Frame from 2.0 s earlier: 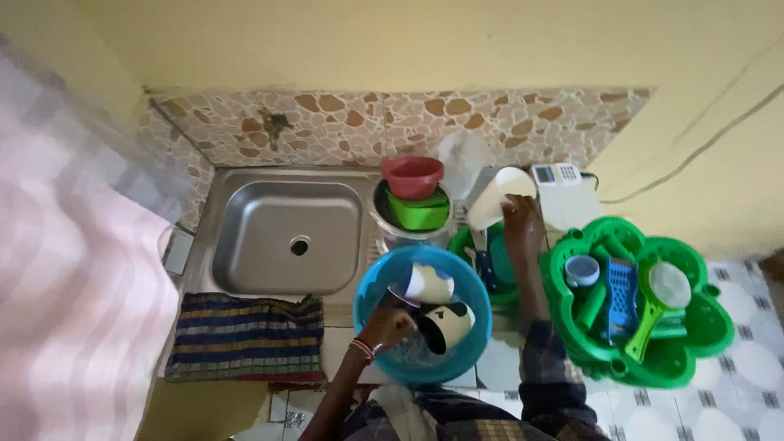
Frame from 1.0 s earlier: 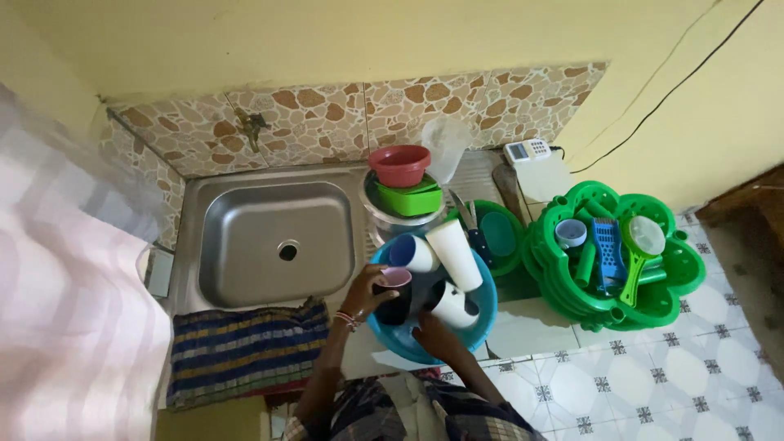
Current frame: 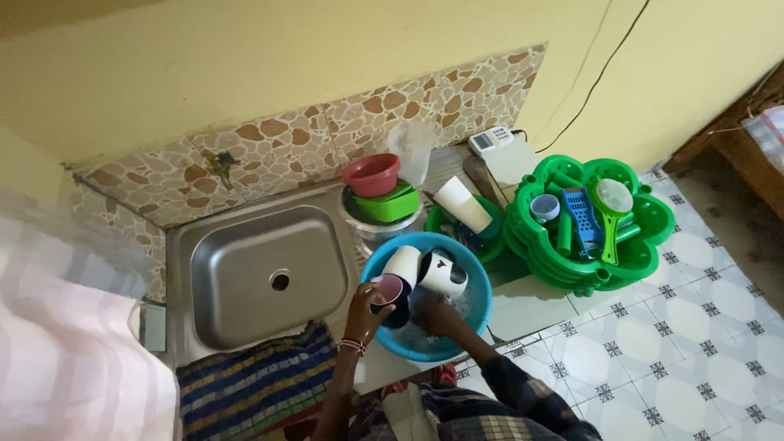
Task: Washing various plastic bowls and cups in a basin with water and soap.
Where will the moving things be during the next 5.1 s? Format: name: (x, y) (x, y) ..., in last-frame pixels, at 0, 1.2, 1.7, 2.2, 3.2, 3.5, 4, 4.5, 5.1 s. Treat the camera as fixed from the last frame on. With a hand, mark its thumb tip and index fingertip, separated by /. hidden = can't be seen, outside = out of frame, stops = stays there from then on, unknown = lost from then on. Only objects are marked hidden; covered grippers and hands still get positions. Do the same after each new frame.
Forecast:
black mug with pink interior: (391, 299) (394, 327) stops
purple scrubbing cloth: hidden (451, 239) (443, 263) (419, 261) (435, 260) hidden hidden hidden (435, 261)
left hand: (394, 307)/(379, 304) (423, 267)/(434, 258) (405, 267)/(416, 251) (408, 273)/(420, 252) (436, 269)/(434, 252) (407, 265)/(412, 268) (402, 278)/(426, 258) (394, 276)/(417, 258) (413, 282)/(427, 268)
right hand: (421, 319)/(424, 312) (435, 244)/(444, 221) (449, 242)/(434, 242) (419, 269)/(420, 244) (442, 245)/(428, 262) (410, 271)/(406, 262) (443, 244)/(427, 259) (400, 291)/(397, 270) (423, 257)/(418, 252)

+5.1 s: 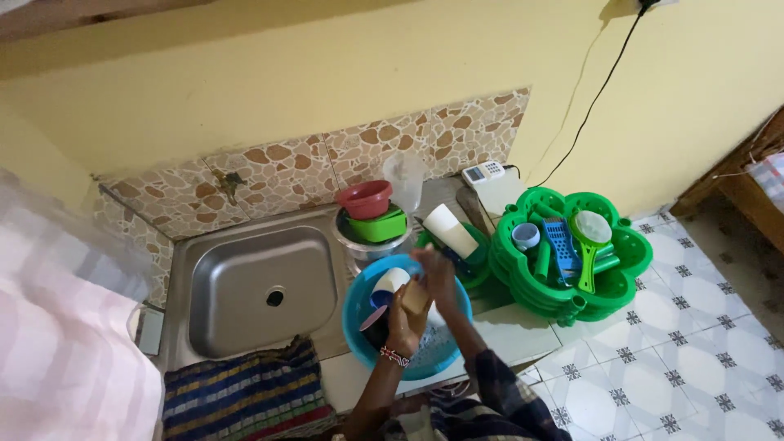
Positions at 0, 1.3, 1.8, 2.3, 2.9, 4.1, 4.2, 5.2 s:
tan soap bar: (415, 298) (405, 306) (393, 300) (393, 297) (393, 294) (406, 319) (405, 318) (386, 313)
purple scrubbing cloth: (424, 268) (417, 284) (411, 276) (389, 274) (401, 273) (410, 298) (413, 297) (451, 291)
left hand: (402, 286)/(416, 275) (405, 286)/(406, 280) (387, 284)/(385, 281) (377, 277)/(391, 271) (384, 277)/(396, 269) (393, 284)/(411, 278) (397, 288)/(415, 280) (369, 286)/(374, 305)
right hand: (412, 264)/(409, 260) (432, 262)/(406, 268) (442, 272)/(433, 270) (399, 309)/(386, 287) (413, 306)/(398, 290) (409, 295)/(407, 285) (400, 299)/(402, 287) (450, 267)/(447, 279)

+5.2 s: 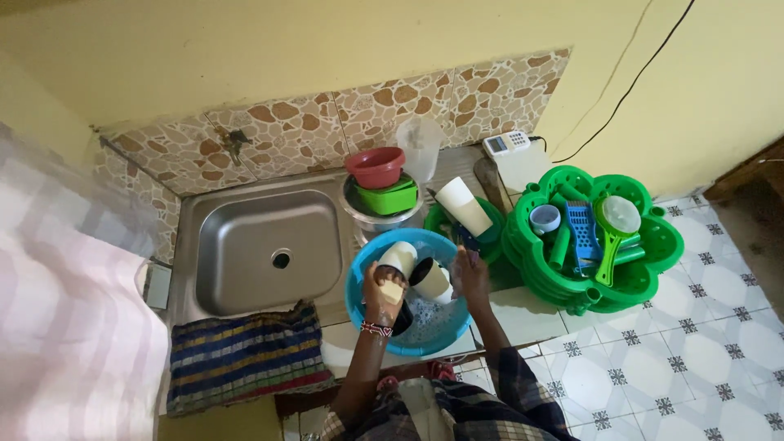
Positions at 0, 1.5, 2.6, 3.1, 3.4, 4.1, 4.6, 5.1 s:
black mug with pink interior: (396, 316) (396, 289) (407, 276) (410, 284) (402, 270) (411, 276) (410, 281) (431, 288)
purple scrubbing cloth: (459, 274) (432, 252) hidden hidden hidden (421, 269) (401, 284) hidden
left hand: (375, 263)/(379, 282) (392, 302)/(394, 293) (379, 265)/(385, 255) (366, 266)/(383, 255) (366, 271)/(378, 257) (381, 269)/(399, 259) (382, 265)/(388, 254) (387, 269)/(404, 260)
right hand: (460, 250)/(456, 261) (433, 259)/(427, 249) (385, 289)/(379, 276) (386, 290)/(381, 271) (377, 296)/(386, 285) (402, 280)/(404, 287) (392, 308)/(394, 291) (410, 288)/(405, 262)

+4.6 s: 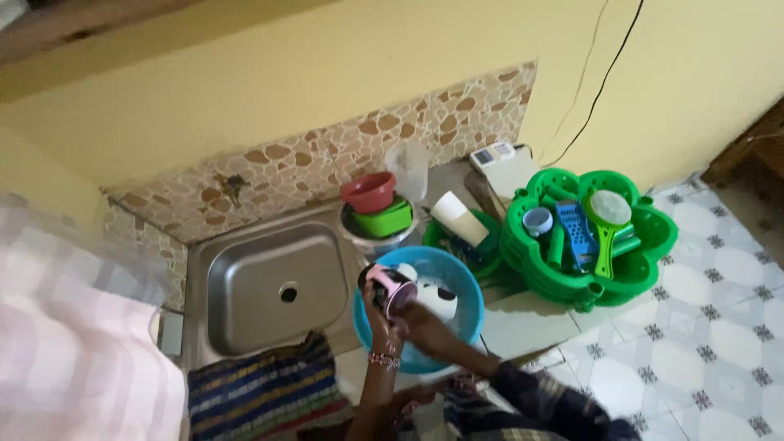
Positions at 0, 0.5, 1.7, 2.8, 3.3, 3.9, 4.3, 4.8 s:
black mug with pink interior: (387, 288) (402, 288) (403, 281) (395, 271) (410, 278) (403, 284) (400, 300) (392, 293)
left hand: (380, 283)/(385, 273) (384, 287)/(400, 275) (388, 283)/(385, 275) (374, 278)/(393, 265) (393, 277)/(397, 266) (381, 272)/(396, 267) (380, 285)/(384, 275) (366, 274)/(381, 269)
right hand: (395, 324)/(396, 308) (411, 302)/(403, 277) (388, 300)/(385, 278) (392, 301)/(386, 283) (393, 286)/(397, 263) (417, 322)/(409, 305) (396, 330)/(403, 316) (412, 324)/(404, 312)

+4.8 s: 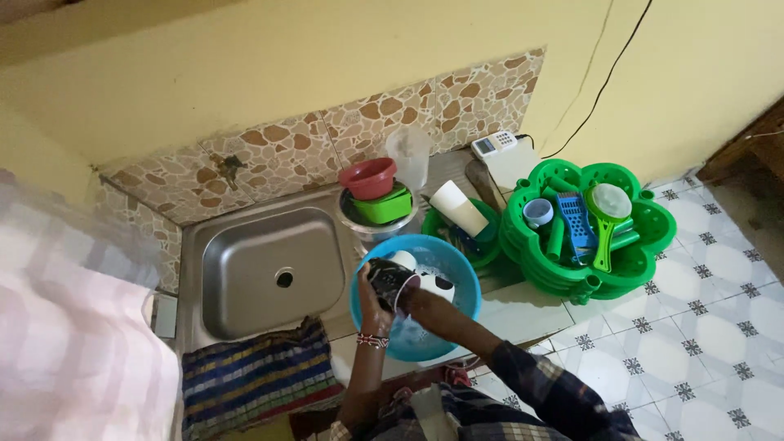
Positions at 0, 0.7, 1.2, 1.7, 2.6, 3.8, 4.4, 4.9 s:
black mug with pink interior: (391, 284) (407, 275) (402, 270) (386, 266) (386, 260) (397, 275) (391, 274) (409, 271)
purple scrubbing cloth: (405, 298) hidden hidden (432, 267) hidden hidden (436, 257) hidden
left hand: (365, 265)/(380, 260) (390, 270)/(400, 261) (383, 260)/(397, 253) (370, 258)/(379, 250) (390, 261)/(382, 249) (387, 262)/(399, 249) (358, 270)/(382, 254) (373, 273)/(393, 261)
right hand: (410, 315)/(402, 303) (396, 288)/(392, 271) (396, 287)/(389, 273) (443, 278)/(439, 263) (404, 278)/(405, 275) (401, 265)/(397, 245) (452, 240)/(436, 232) (381, 287)/(385, 279)

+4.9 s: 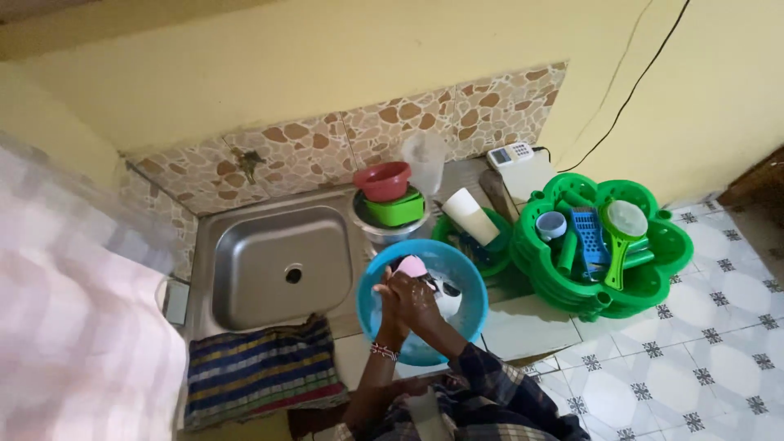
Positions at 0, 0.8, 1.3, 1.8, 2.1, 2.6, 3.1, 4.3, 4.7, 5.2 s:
black mug with pink interior: (408, 277) (392, 299) (394, 288) (389, 274) (394, 270) (384, 278) (375, 277) (394, 287) (390, 270) (401, 285)
purple scrubbing cloth: hidden hidden (406, 266) (412, 273) (416, 277) (409, 276) (436, 259) hidden (435, 289) (406, 281)
left hand: (373, 275)/(394, 265) (372, 278)/(391, 267) (359, 275)/(380, 258) (380, 277)/(375, 260) (374, 278)/(390, 261) (377, 276)/(395, 266) (375, 276)/(383, 269) (361, 280)/(375, 267) (357, 269)/(374, 266) (397, 284)/(403, 286)
right hand: (380, 289)/(385, 282) (385, 274)/(378, 263) (408, 263)/(396, 254) (398, 278)/(392, 271) (410, 273)/(413, 254) (407, 277)/(392, 257) (452, 245)/(443, 230) (384, 303)/(384, 289) (454, 275)/(430, 274) (399, 264)/(388, 260)

